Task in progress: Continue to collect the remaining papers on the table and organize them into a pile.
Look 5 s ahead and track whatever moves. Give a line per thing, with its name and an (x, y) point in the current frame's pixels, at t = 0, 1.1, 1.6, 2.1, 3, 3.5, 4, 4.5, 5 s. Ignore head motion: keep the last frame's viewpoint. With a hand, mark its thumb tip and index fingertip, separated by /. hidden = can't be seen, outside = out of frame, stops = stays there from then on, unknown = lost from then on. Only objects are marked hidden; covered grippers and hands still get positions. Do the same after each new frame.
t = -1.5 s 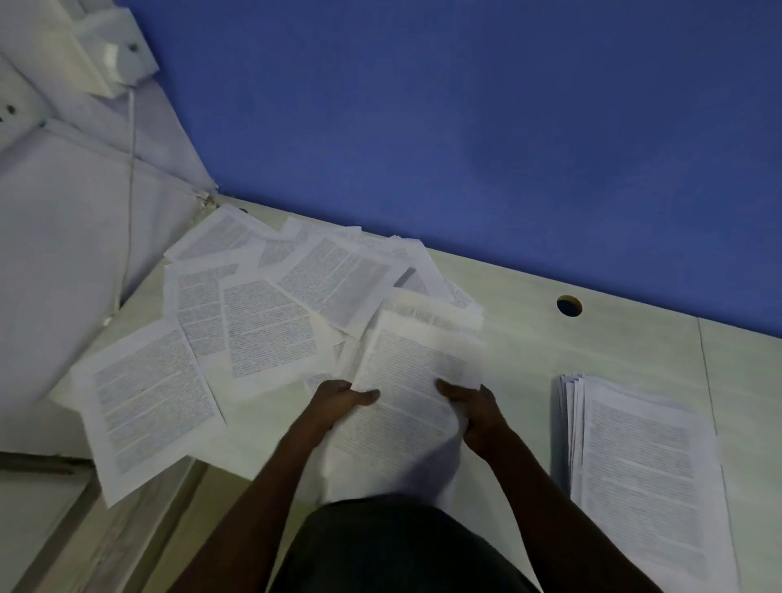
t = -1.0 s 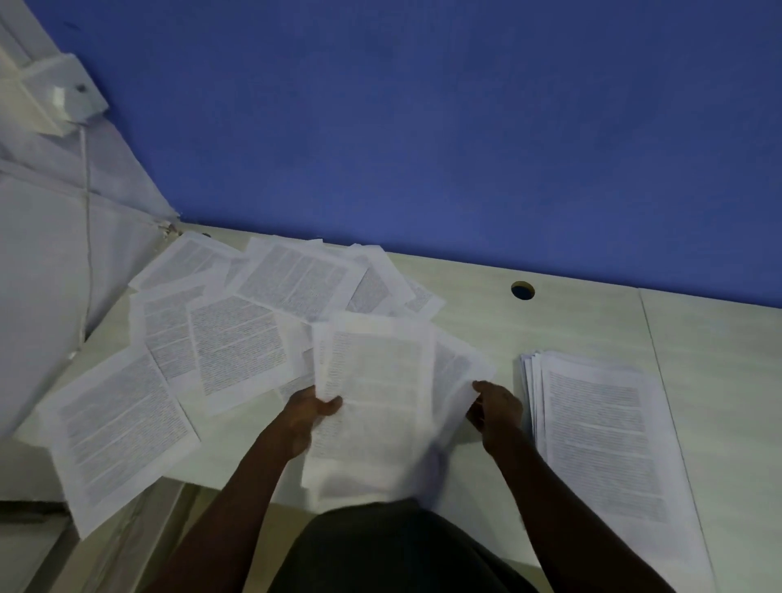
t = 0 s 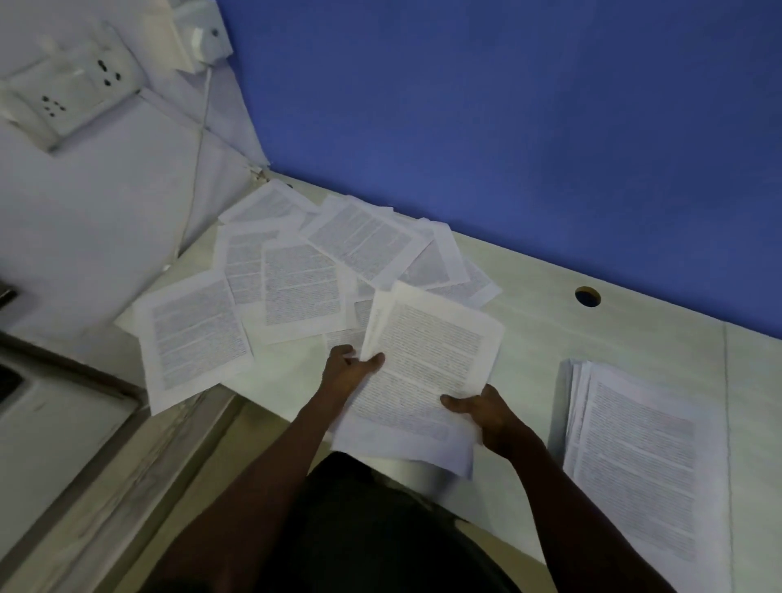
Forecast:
bundle of printed sheets: (418, 377) (186, 322) (255, 294) (263, 297) (266, 285) (202, 252) (234, 273) (292, 314) (330, 335)
printed paper sheet: (241, 263) (241, 263) (241, 263) (241, 263) (232, 247) hidden hidden hidden hidden
printed paper sheet: (364, 241) (364, 241) (364, 241) (352, 246) (341, 260) (338, 282) (308, 273) hidden hidden
left hand: (385, 358)/(363, 354) (168, 318)/(166, 327) (240, 278)/(206, 271) (246, 278)/(201, 282) (249, 278)/(242, 277) (177, 257)/(186, 247) (222, 265)/(231, 265) (268, 263)/(274, 265) (279, 324)/(269, 328)
right hand: (438, 405)/(441, 383) (196, 306)/(220, 295) (277, 282)/(295, 279) (299, 259)/(329, 248) (308, 258)/(348, 229) (331, 254)/(343, 245) (292, 251)/(297, 241) (317, 301)/(330, 290) (360, 336)/(369, 333)

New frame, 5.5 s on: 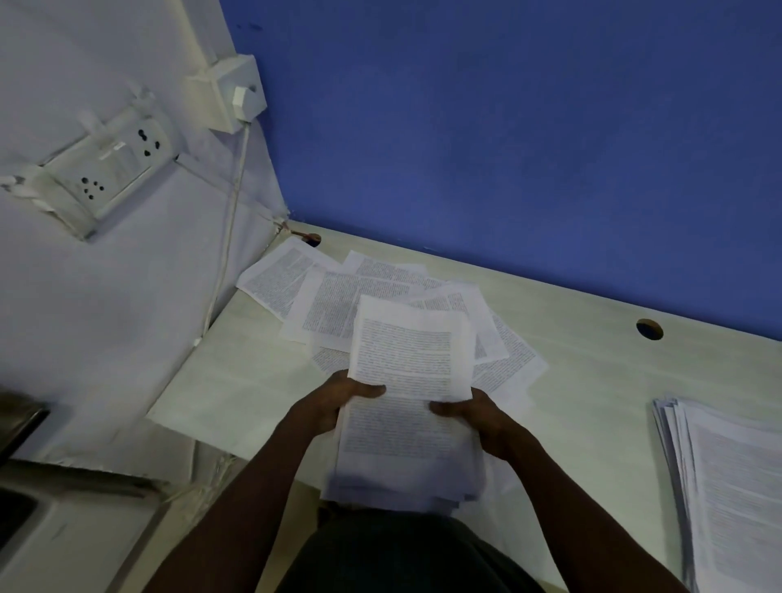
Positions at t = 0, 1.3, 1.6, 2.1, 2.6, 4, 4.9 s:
bundle of printed sheets: (407, 403) (430, 419) (432, 413) (495, 412) (621, 462) hidden hidden
small batch of printed sheets: (470, 315) (470, 315) (470, 315) (470, 315) (470, 315) (431, 331) (446, 314)
left hand: (387, 396)/(389, 380) (392, 390)/(404, 374) (398, 376)/(409, 376) (474, 407)/(482, 383) (605, 435)/(599, 425) (391, 384)/(374, 370) (367, 311)/(329, 320)
right hand: (428, 408)/(429, 387) (484, 428)/(482, 418) (486, 428)/(488, 417) (523, 474)/(533, 463) (641, 511)/(647, 487) (463, 347)/(482, 331) (496, 350)/(498, 351)

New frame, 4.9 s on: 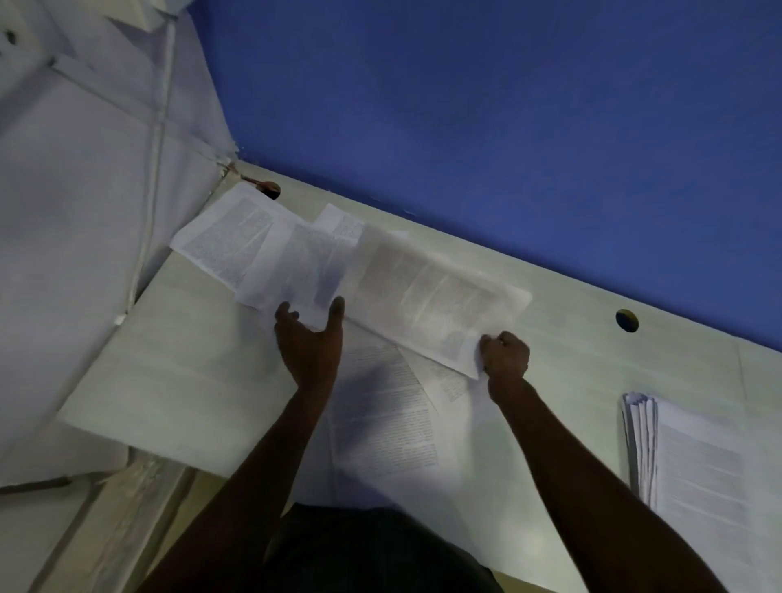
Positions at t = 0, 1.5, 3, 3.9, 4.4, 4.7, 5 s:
small batch of printed sheets: (430, 300) (386, 359) (488, 425) (489, 420) (511, 417) (504, 410) (497, 443)
printed paper sheet: (299, 269) (299, 269) (431, 348) hidden hidden hidden hidden
left hand: (343, 302)/(295, 305) (366, 378)/(322, 377) (414, 366)/(409, 355) (439, 410)/(433, 396) (456, 399)/(434, 413) (420, 370)/(409, 368) (457, 418)/(453, 407)
right hand: (483, 345)/(487, 350) (403, 399)/(451, 370) (513, 427)/(515, 422) (511, 424)/(547, 409) (522, 426)/(547, 429) (570, 413)/(564, 390) (472, 390)/(467, 358)

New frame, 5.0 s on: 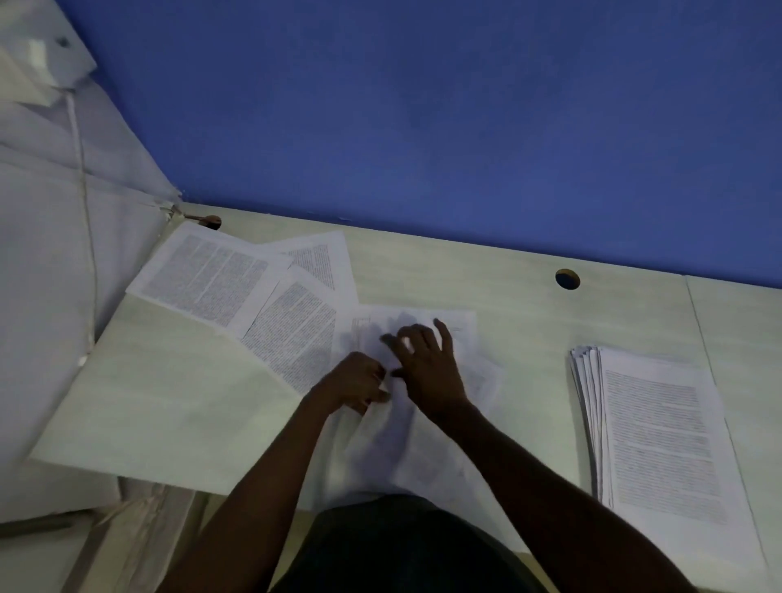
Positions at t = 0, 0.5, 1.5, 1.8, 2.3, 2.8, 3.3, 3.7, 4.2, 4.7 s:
thick stack of printed papers: (660, 449) (660, 449) (660, 449) (660, 449) (660, 449) (660, 449) (660, 449) (660, 449) (646, 445) (633, 442)
small batch of printed sheets: (422, 410) (404, 394) (450, 401) (430, 386) (415, 387) (396, 356) (400, 385) (460, 361) (671, 439) (682, 455)
left hand: (389, 395)/(386, 386) (386, 411)/(351, 407) (368, 328)/(364, 316) (367, 330)/(370, 340) (388, 380)/(397, 349) (377, 347)/(384, 347) (359, 350)/(363, 348) (406, 333)/(406, 336) (630, 435)/(624, 421) (627, 438)/(595, 438)
right hand: (406, 368)/(395, 338) (430, 394)/(477, 386) (480, 409)/(485, 398) (460, 383)/(461, 373) (435, 384)/(433, 366) (438, 397)/(439, 379) (448, 408)/(448, 388) (490, 392)/(486, 381) (691, 483)/(688, 470) (708, 485)/(726, 495)

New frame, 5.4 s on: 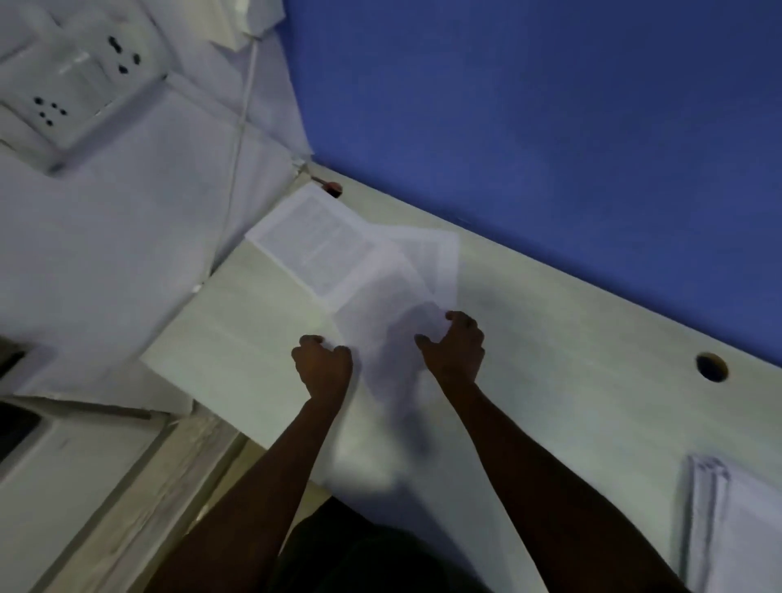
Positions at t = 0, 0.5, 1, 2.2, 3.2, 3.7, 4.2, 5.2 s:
printed paper sheet: (312, 238) (325, 239) (378, 298) (387, 338) (522, 377) (521, 468) (516, 455) (572, 517)
printed paper sheet: (389, 328) (408, 334) (412, 404) (438, 424) (541, 516) (555, 587) (559, 579) hidden
printed paper sheet: (425, 259) (425, 259) (464, 312) hidden hidden hidden hidden hidden
left hand: (344, 351)/(327, 348) (375, 305)/(353, 275) (379, 352)/(378, 347) (361, 374)/(334, 362) (527, 416)/(513, 393) (539, 526)/(515, 488) (536, 502)/(512, 471) (511, 461)/(519, 453)
right hand: (414, 336)/(447, 317) (398, 308)/(443, 289) (428, 360)/(468, 358) (429, 337)/(445, 314) (617, 505)/(584, 481) (618, 560)/(628, 550) (615, 545)/(589, 533) (623, 579)/(626, 560)

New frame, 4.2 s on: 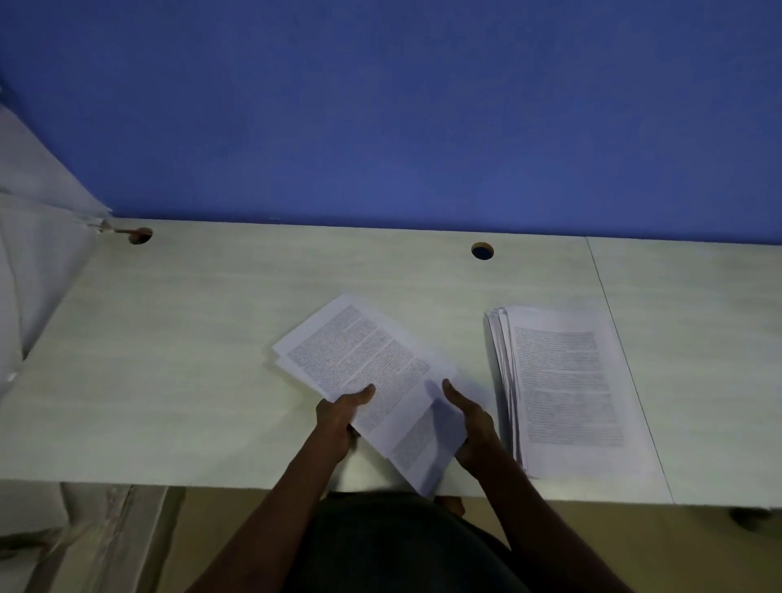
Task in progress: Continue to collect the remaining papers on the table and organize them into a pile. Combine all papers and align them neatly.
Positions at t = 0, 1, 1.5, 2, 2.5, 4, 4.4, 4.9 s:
thick stack of printed papers: (571, 391) (571, 391) (571, 391) (525, 393) (534, 392) (427, 314) (413, 308) (410, 310)
printed paper sheet: (364, 369) (405, 387) (560, 373) (561, 388) hidden hidden hidden hidden
left hand: (378, 390)/(364, 382) (348, 369)/(360, 364) (522, 375)/(522, 371) (565, 380)/(511, 383) (571, 384)/(533, 370) (354, 258)/(350, 263) (362, 256)/(348, 265) (367, 256)/(349, 260)
right hand: (436, 386)/(434, 397) (439, 402)/(448, 394) (586, 410)/(586, 421) (578, 406)/(626, 395) (582, 409)/(629, 394) (472, 291)/(501, 285) (482, 265)/(488, 279) (473, 256)/(473, 271)

